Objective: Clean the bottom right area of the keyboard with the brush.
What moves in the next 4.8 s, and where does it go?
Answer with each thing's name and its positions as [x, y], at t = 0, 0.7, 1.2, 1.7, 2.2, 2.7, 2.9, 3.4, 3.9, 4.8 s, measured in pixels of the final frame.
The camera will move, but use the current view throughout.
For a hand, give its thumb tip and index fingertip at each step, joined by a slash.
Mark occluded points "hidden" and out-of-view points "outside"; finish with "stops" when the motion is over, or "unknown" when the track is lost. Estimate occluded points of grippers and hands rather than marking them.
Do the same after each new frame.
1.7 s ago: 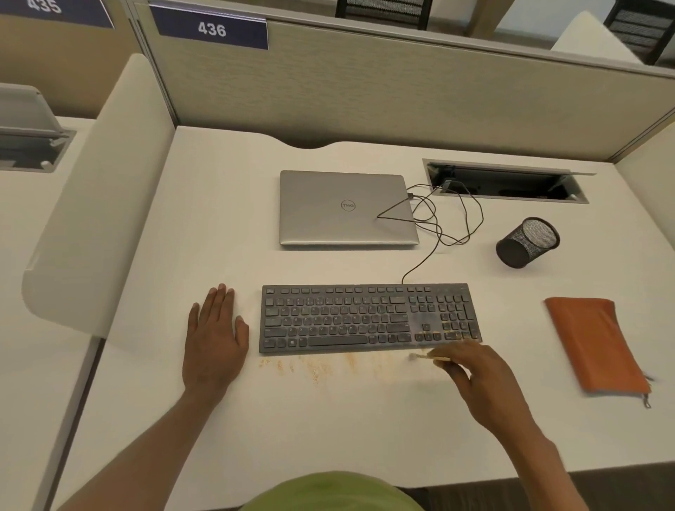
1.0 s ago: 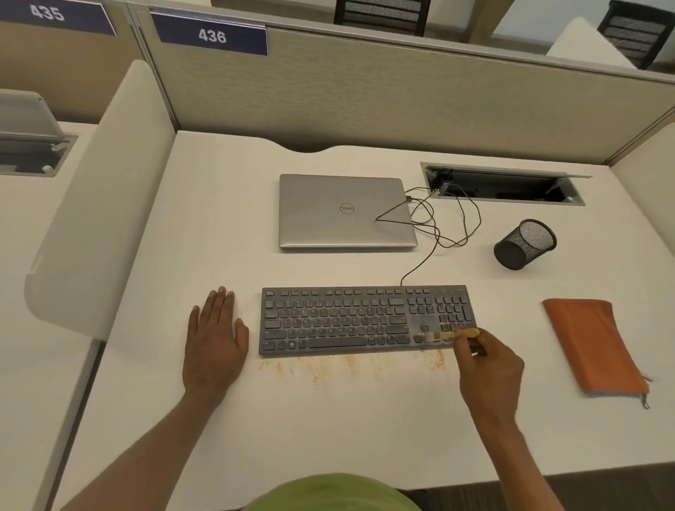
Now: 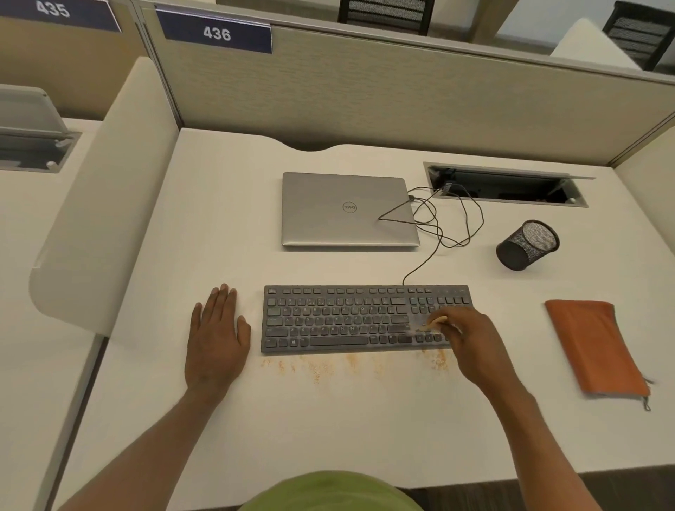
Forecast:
small wooden-handled brush: [432, 323] [456, 321] [450, 335] [450, 337] [459, 328] [468, 323] [456, 322] [461, 323] [459, 330] [450, 335]
right hand: [439, 327]/[429, 325] [463, 317]/[456, 318] [461, 329]/[451, 333] [461, 331]/[453, 336] [471, 326]/[464, 328] [481, 320]/[472, 324] [470, 320]/[461, 321] [473, 318]/[464, 323] [469, 327]/[462, 329] [459, 329]/[453, 332]

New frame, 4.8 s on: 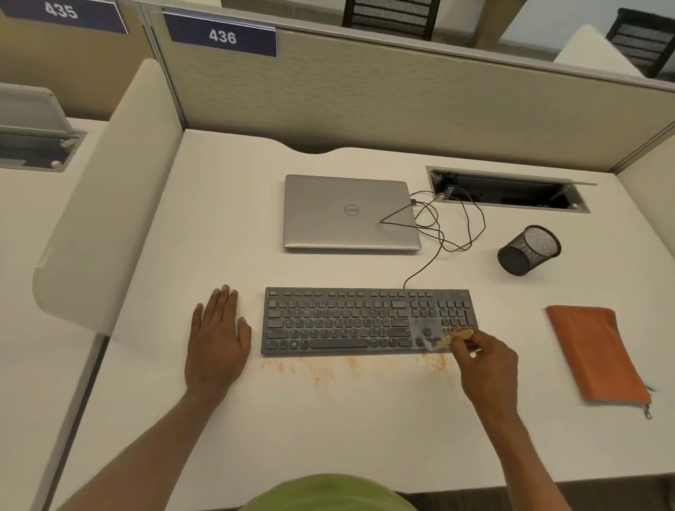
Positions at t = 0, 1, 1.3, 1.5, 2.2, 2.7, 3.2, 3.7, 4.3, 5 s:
small wooden-handled brush: [450, 339] [463, 330] [452, 329] [463, 332] [459, 328] [459, 332] [464, 333] [468, 325] [465, 333] [463, 323]
right hand: [460, 333]/[453, 336] [474, 324]/[467, 328] [464, 322]/[456, 321] [474, 324]/[467, 328] [472, 324]/[465, 324] [471, 326]/[464, 329] [477, 327]/[469, 329] [477, 323]/[469, 324] [475, 327]/[468, 329] [473, 318]/[467, 320]

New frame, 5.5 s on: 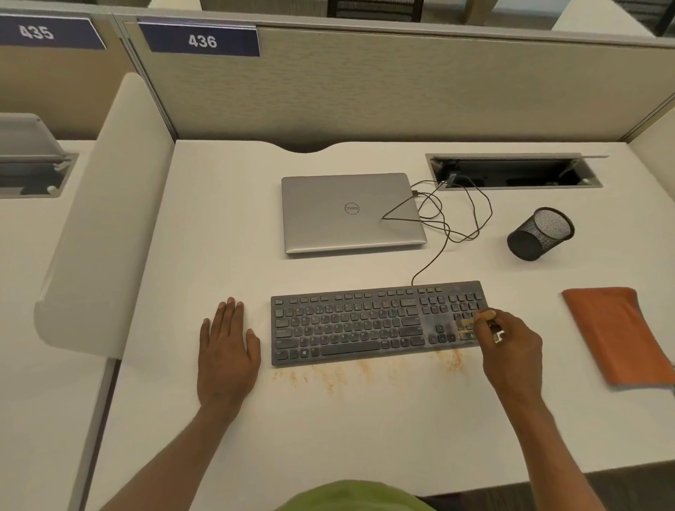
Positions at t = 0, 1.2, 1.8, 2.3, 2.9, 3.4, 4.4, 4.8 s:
small wooden-handled brush: [475, 319] [478, 316] [482, 326] [480, 326] [487, 325] [481, 304] [501, 304] [501, 302]
right hand: [484, 316]/[480, 318] [488, 314]/[481, 316] [490, 318]/[484, 323] [489, 320]/[482, 326] [495, 317]/[489, 325] [494, 303]/[485, 302] [514, 298]/[506, 302] [518, 298]/[508, 300]

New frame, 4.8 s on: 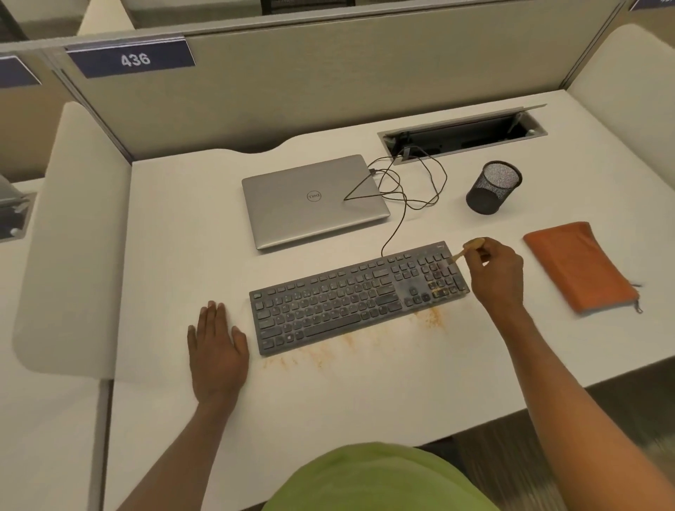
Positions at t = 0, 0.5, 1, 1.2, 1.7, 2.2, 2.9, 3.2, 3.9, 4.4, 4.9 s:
small wooden-handled brush: [461, 254] [460, 257] [462, 264] [461, 273] [433, 271] [437, 266] [460, 264] [461, 238] [470, 263] [473, 261] [483, 278]
right hand: [475, 247]/[467, 250] [477, 251]/[465, 255] [477, 258]/[466, 263] [472, 270]/[463, 273] [442, 269]/[433, 271] [444, 266]/[436, 268] [470, 258]/[464, 260] [471, 235]/[463, 236] [479, 257]/[471, 260] [486, 253]/[478, 254] [493, 270]/[484, 272]

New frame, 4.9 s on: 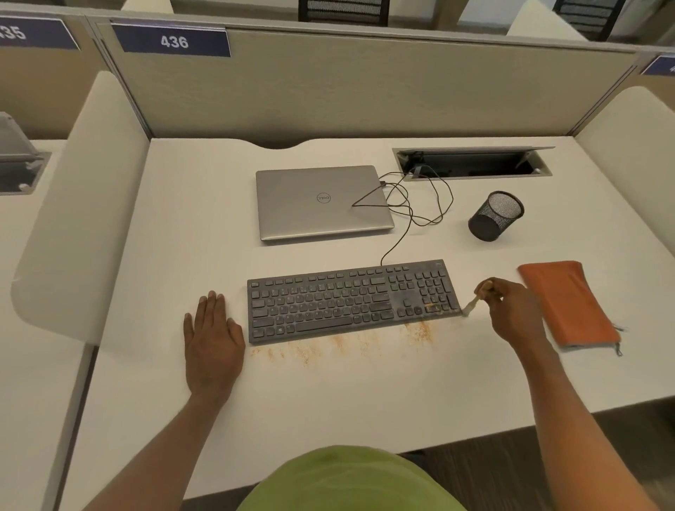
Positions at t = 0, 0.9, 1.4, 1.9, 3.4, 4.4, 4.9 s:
small wooden-handled brush: [476, 299] [475, 311] [468, 308] [473, 314] [454, 307] [457, 302] [457, 301]
right hand: [486, 293]/[477, 293] [485, 309]/[480, 305] [476, 310]/[471, 305] [482, 314]/[477, 309] [464, 309]/[458, 300] [471, 299]/[460, 300] [470, 293]/[460, 298]

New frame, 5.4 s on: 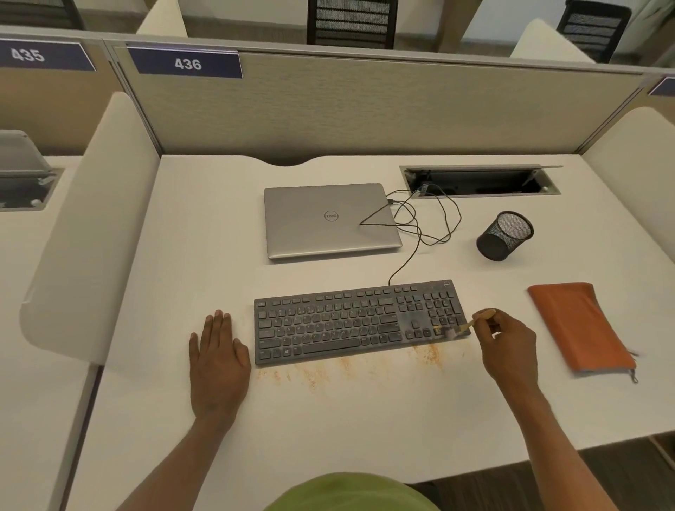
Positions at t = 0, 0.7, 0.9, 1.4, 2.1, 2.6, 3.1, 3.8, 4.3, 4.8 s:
small wooden-handled brush: [469, 323] [475, 311] [471, 318] [472, 318] [469, 311] [467, 311] [465, 312] [469, 318] [470, 316] [468, 307]
right hand: [484, 318]/[473, 321] [488, 309]/[479, 307] [483, 315]/[473, 315] [482, 316]/[474, 314] [480, 309]/[473, 308] [477, 308]/[470, 306] [475, 311]/[468, 308] [478, 314]/[472, 313] [479, 311]/[471, 310] [478, 303]/[470, 303]

